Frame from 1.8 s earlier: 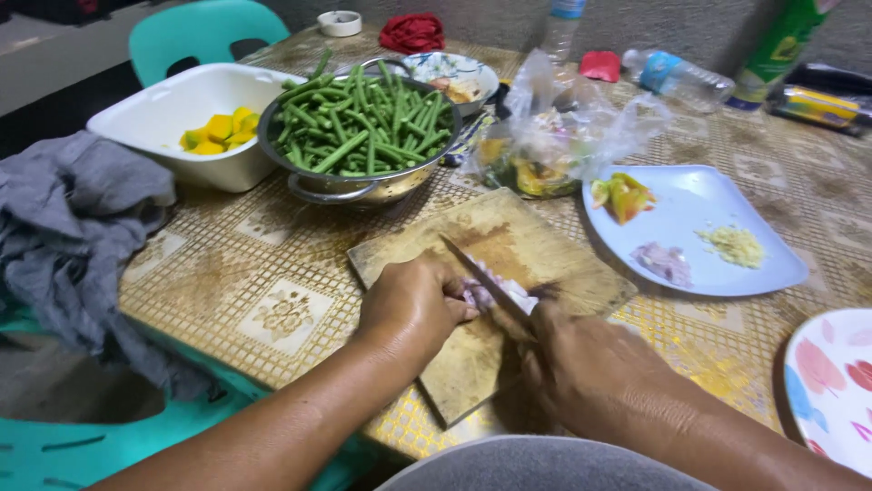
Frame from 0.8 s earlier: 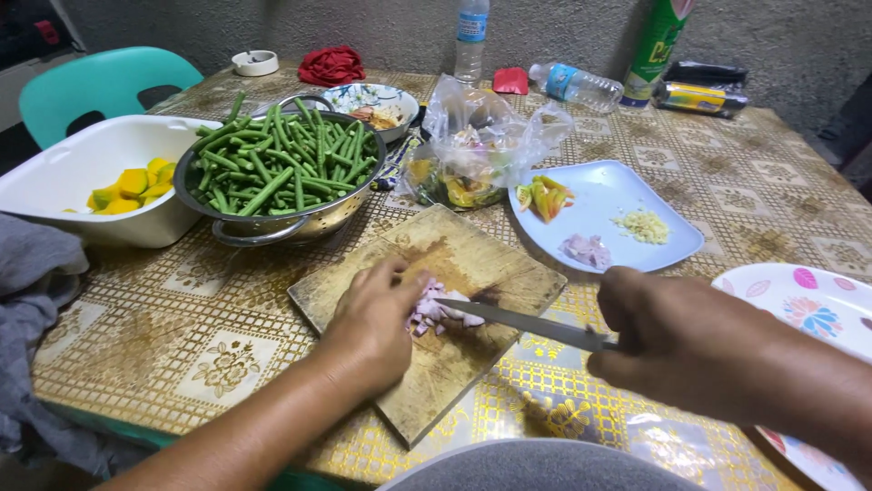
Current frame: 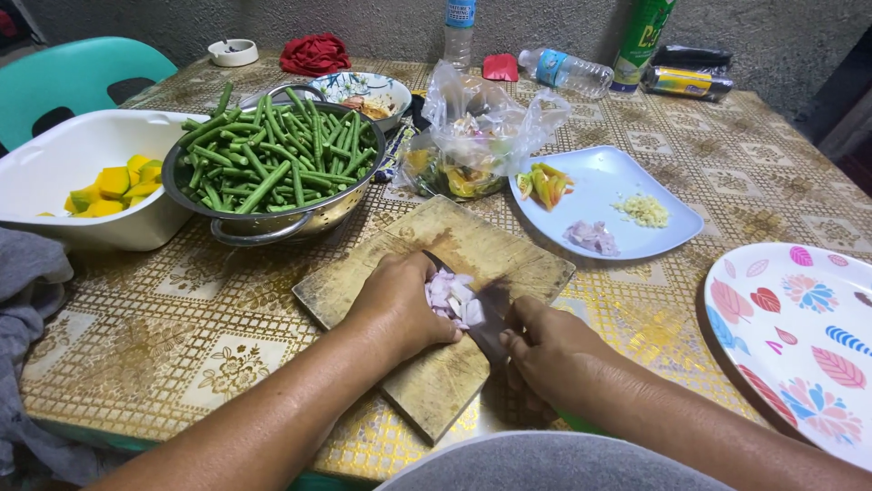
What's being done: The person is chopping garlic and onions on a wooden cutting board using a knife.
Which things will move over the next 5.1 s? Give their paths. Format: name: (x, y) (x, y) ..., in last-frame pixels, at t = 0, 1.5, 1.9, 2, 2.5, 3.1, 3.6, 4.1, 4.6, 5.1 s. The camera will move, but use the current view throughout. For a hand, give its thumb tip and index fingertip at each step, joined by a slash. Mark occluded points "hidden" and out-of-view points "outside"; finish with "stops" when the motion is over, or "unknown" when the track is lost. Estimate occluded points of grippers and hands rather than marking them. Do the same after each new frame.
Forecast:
green-handled kitchen knife: (499, 344) (646, 227) (657, 229) (657, 230) (657, 230) (656, 231) (658, 228) (668, 232) (670, 255) (593, 312)
pile of chopped red onion: (454, 300) (604, 200) (609, 224) (603, 228) stops
left hand: (456, 342)/(429, 279) (602, 214)/(579, 190) (585, 220)/(591, 204) (585, 224)/(591, 209) (602, 210)/(615, 193) (612, 216)/(632, 192) (591, 212)/(602, 185) (593, 219)/(592, 204) (572, 205)/(586, 189) (435, 307)/(418, 276)
right hand: (499, 335)/(509, 337) (654, 221)/(649, 229) (669, 236)/(671, 238) (669, 237)/(670, 238) (665, 229)/(664, 237) (663, 221)/(659, 233) (668, 217)/(663, 230) (679, 221)/(672, 233) (677, 250)/(679, 262) (596, 302)/(604, 309)

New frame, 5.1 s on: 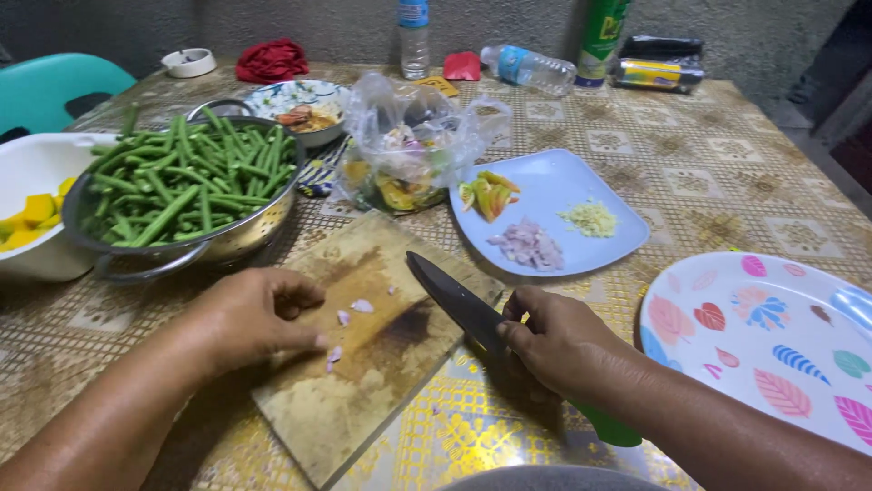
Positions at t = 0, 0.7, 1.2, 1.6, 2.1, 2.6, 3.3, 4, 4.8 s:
green-handled kitchen knife: (496, 336) (396, 397) (375, 413) (470, 345) (575, 267) (587, 262) (608, 265) (584, 278) (665, 248)
pile of chopped red onion: (527, 245) (527, 245) (527, 245) (527, 245) (527, 245) (527, 245) (527, 245) (527, 245) (590, 191)
few small onion bits: (346, 322) (332, 343) (330, 341) (416, 276) (513, 227) hidden hidden hidden hidden
light blue square plate: (548, 211) (548, 211) (548, 211) (548, 211) (548, 211) (548, 211) (548, 211) (554, 203) (599, 159)
left hand: (327, 337)/(320, 300) (302, 401)/(277, 337) (311, 372)/(306, 338) (405, 290)/(399, 273) (518, 229)/(512, 219) (504, 230)/(529, 193) (499, 233)/(514, 222) (505, 210)/(508, 198) (577, 167)/(565, 158)
right hand: (497, 325)/(509, 331) (398, 390)/(412, 397) (379, 410)/(385, 423) (473, 343)/(480, 360) (583, 261)/(581, 269) (599, 254)/(591, 270) (620, 259)/(611, 272) (595, 269)/(593, 283) (679, 249)/(667, 255)

